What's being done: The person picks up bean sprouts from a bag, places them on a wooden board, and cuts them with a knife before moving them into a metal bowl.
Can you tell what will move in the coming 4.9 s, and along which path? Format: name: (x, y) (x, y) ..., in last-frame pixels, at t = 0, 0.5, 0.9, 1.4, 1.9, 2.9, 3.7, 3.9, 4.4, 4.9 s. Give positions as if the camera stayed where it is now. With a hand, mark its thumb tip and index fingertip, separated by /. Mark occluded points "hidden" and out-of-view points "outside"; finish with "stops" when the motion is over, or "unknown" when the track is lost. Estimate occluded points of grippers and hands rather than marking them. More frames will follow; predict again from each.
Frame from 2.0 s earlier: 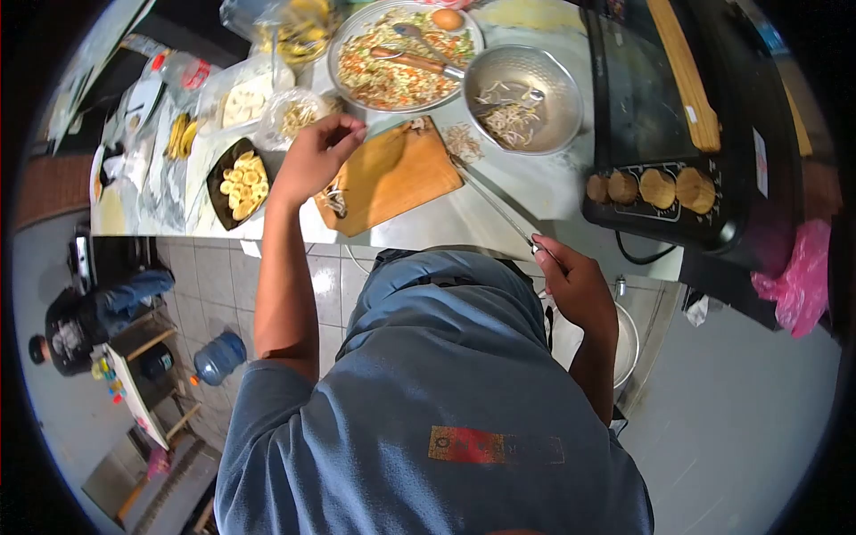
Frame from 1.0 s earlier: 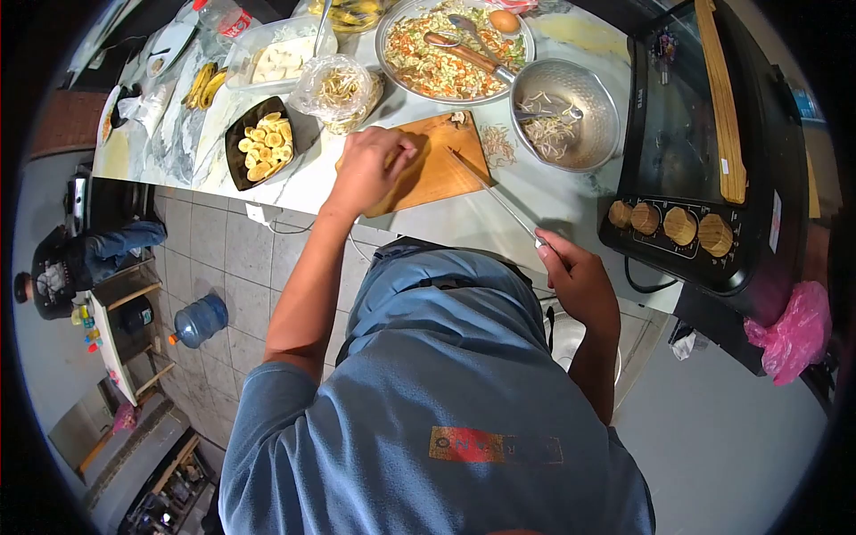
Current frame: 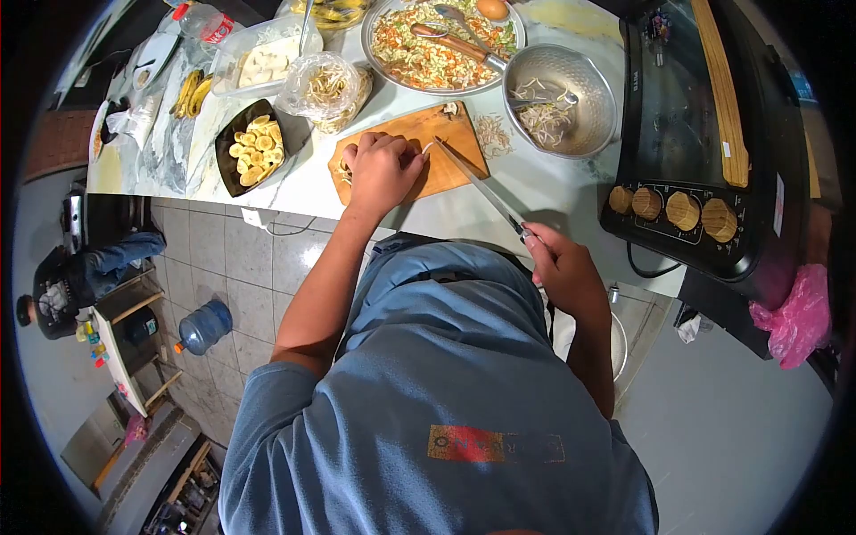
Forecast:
long kitchen knife: (490, 195) (484, 194) (481, 188) (534, 183) (544, 210) (478, 184) (509, 184) (505, 186) (483, 187) (479, 187)
bean sprout: (427, 147) (426, 147) (426, 148) (432, 132) (533, 94) hidden hidden hidden hidden hidden
left hand: (420, 160)/(408, 160) (422, 160)/(412, 159) (422, 161)/(413, 157) (429, 145)/(417, 145) (523, 98)/(516, 88) (359, 157)/(351, 156) (418, 135)/(421, 134) (419, 144)/(414, 141) stops
right hand: (529, 239)/(524, 230) (521, 237)/(519, 227) (519, 233)/(518, 223) (562, 239)/(563, 230) (565, 266)/(563, 255) (518, 224)/(517, 207) (548, 236)/(546, 220) (544, 236)/(542, 221) (523, 233)/(520, 221) (520, 233)/(517, 222)

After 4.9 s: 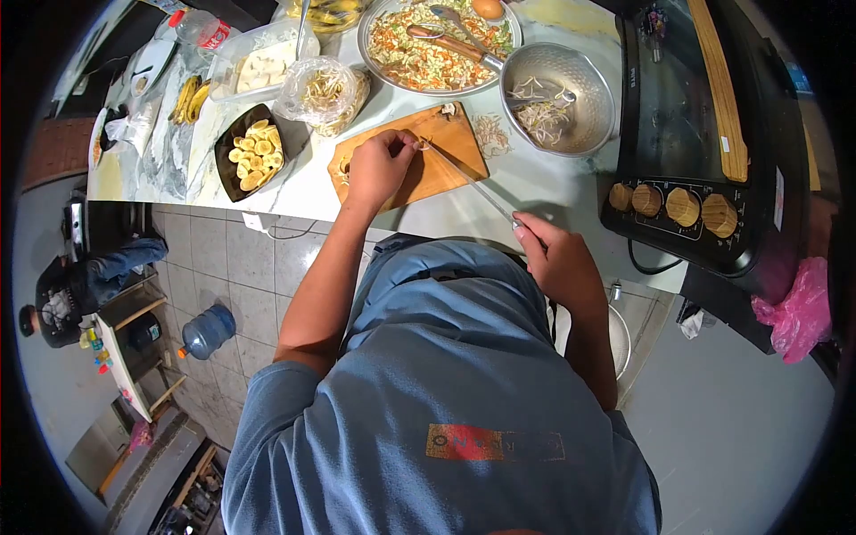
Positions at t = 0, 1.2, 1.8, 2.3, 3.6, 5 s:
long kitchen knife: (479, 187) (551, 213) (547, 213) (545, 205) (461, 206) (478, 155)
bean sprout: (420, 144) (539, 91) hidden hidden hidden hidden
left hand: (413, 146)/(407, 144) (526, 100)/(518, 94) (466, 157)/(485, 143) (443, 141)/(443, 125) (342, 156)/(339, 161) (383, 140)/(380, 136)
right hand: (520, 232)/(518, 222) (569, 268)/(574, 255) (569, 261)/(578, 244) (567, 254)/(574, 240) (491, 257)/(506, 245) (520, 208)/(526, 193)

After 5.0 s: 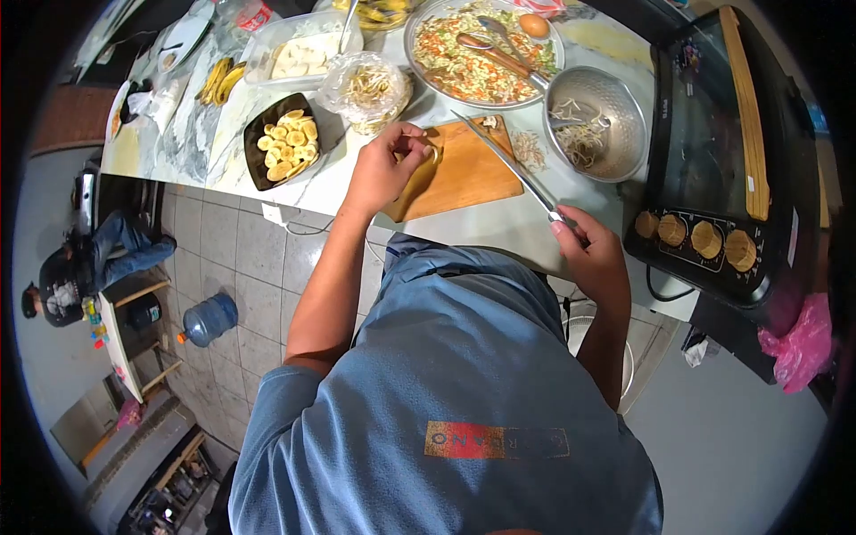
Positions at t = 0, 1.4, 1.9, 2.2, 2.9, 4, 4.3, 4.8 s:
long kitchen knife: (518, 171) (498, 192) (501, 195) (521, 197) (546, 201) (557, 241) (512, 206) (505, 180)
left hand: (424, 145)/(421, 140) (423, 150)/(418, 146) (422, 147)/(416, 146) (417, 147)/(409, 145) (422, 144)/(414, 141) (506, 109)/(499, 103) (398, 158)/(395, 150) (378, 189)/(377, 182)
right hand: (555, 227)/(560, 213) (548, 226)/(547, 219) (549, 229)/(551, 217) (565, 239)/(566, 230) (569, 251)/(569, 246) (577, 291)/(572, 282) (553, 255)/(554, 244) (552, 227)/(552, 214)

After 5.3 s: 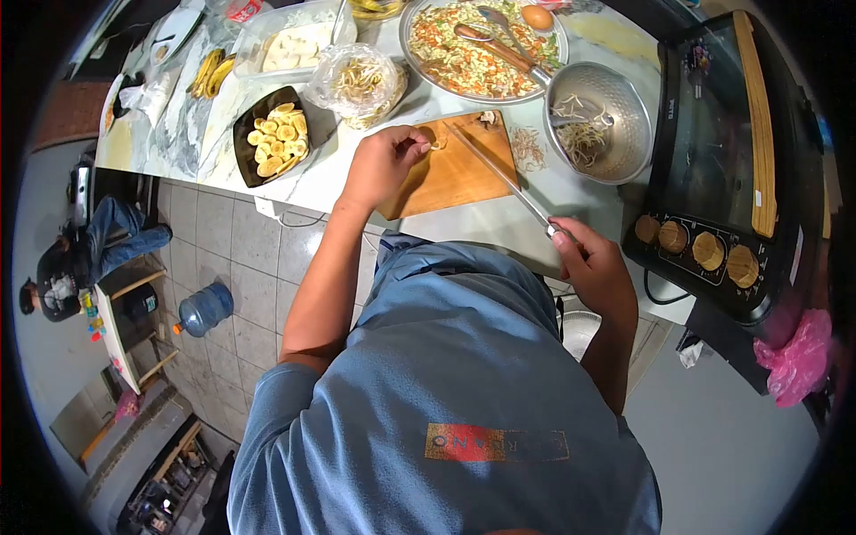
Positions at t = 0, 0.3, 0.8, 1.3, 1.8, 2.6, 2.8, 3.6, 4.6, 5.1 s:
long kitchen knife: (511, 185) (505, 198) (499, 198) (502, 197) (569, 223) (554, 241) (531, 219) (509, 206) (518, 207) (511, 196)
bean sprout: (433, 147) (438, 139) (435, 145) (432, 143) (482, 122) hidden hidden hidden hidden hidden
left hand: (425, 150)/(422, 145) (432, 142)/(425, 137) (430, 144)/(421, 143) (427, 146)/(421, 144) (476, 121)/(469, 116) (489, 95)/(484, 89) (418, 96)/(415, 98) (372, 177)/(364, 170) (438, 131)/(437, 122) (438, 133)/(437, 126)
right hand: (555, 236)/(552, 224) (552, 242)/(545, 234) (546, 243)/(540, 234) (538, 244)/(541, 233) (590, 278)/(590, 269) (569, 296)/(569, 282) (560, 275)/(559, 259) (548, 258)/(549, 241) (557, 257)/(555, 244) (558, 243)/(556, 232)

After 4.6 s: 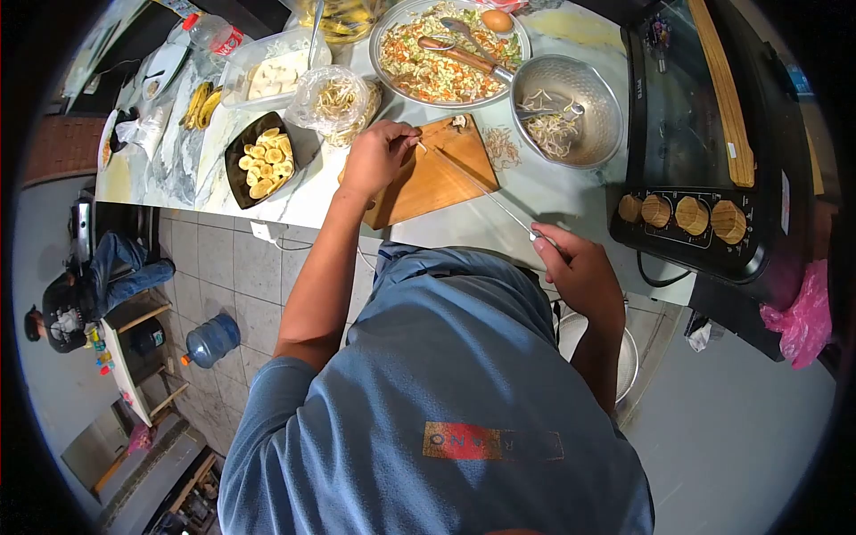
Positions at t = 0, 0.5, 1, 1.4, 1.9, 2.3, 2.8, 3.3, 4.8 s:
long kitchen knife: (495, 201) (487, 191) (483, 183) (499, 189) (540, 192) (536, 204) (535, 189) (541, 230) (475, 204)
bean sprout: (421, 146) (420, 143) (421, 144) (421, 135) (423, 128) (428, 122) (432, 122) (534, 113) hidden
left hand: (413, 140)/(412, 132) (414, 142)/(412, 135) (413, 141)/(412, 134) (410, 135)/(409, 127) (409, 130)/(409, 124) (411, 124)/(411, 119) (415, 124)/(414, 120) (517, 105)/(516, 98) (362, 187)/(357, 181)
right hand: (538, 244)/(537, 233) (537, 230)/(536, 220) (533, 222)/(534, 214) (543, 223)/(546, 222) (569, 238)/(570, 233) (561, 250)/(563, 239) (558, 237)/(557, 233) (564, 278)/(561, 269) (524, 249)/(522, 231)

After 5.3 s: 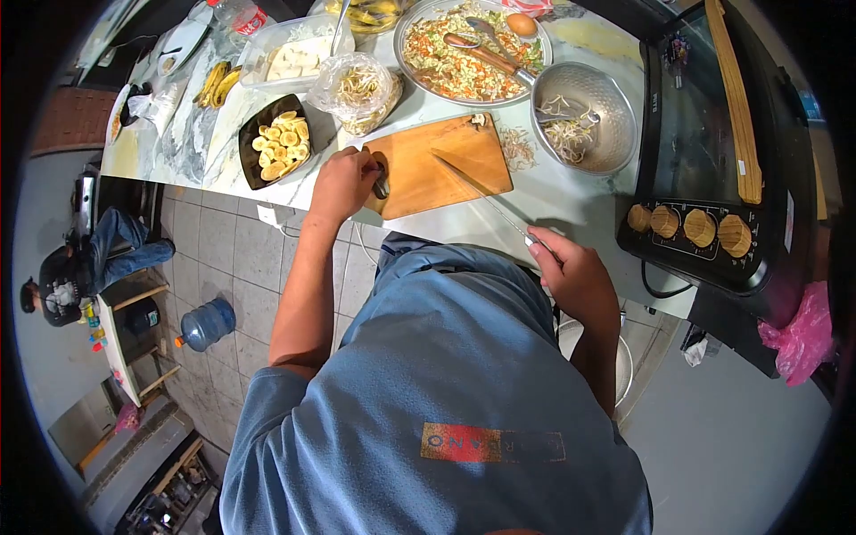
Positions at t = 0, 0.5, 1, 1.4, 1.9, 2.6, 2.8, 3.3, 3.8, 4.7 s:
long kitchen knife: (491, 202) (512, 192) (513, 191) (498, 190) (496, 189) (524, 185) (556, 194) (561, 235) (523, 206) (506, 195)
bean sprout: hidden (404, 154) (443, 152) (441, 153) (440, 152) (447, 156) (452, 147) (574, 104) hidden hidden
left hand: (374, 175)/(371, 170) (403, 152)/(402, 146) (431, 159)/(420, 152) (444, 169)/(428, 165) (442, 167)/(426, 164) (436, 165)/(428, 162) (437, 157)/(429, 156) (562, 113)/(555, 104) (413, 130)/(408, 128) (371, 162)/(367, 163)
right hand: (533, 248)/(533, 236) (551, 238)/(549, 225) (552, 239)/(548, 228) (538, 232)/(535, 220) (536, 232)/(535, 221) (553, 232)/(555, 224) (582, 242)/(582, 238) (576, 285)/(575, 276) (554, 257)/(554, 245) (547, 240)/(546, 227)

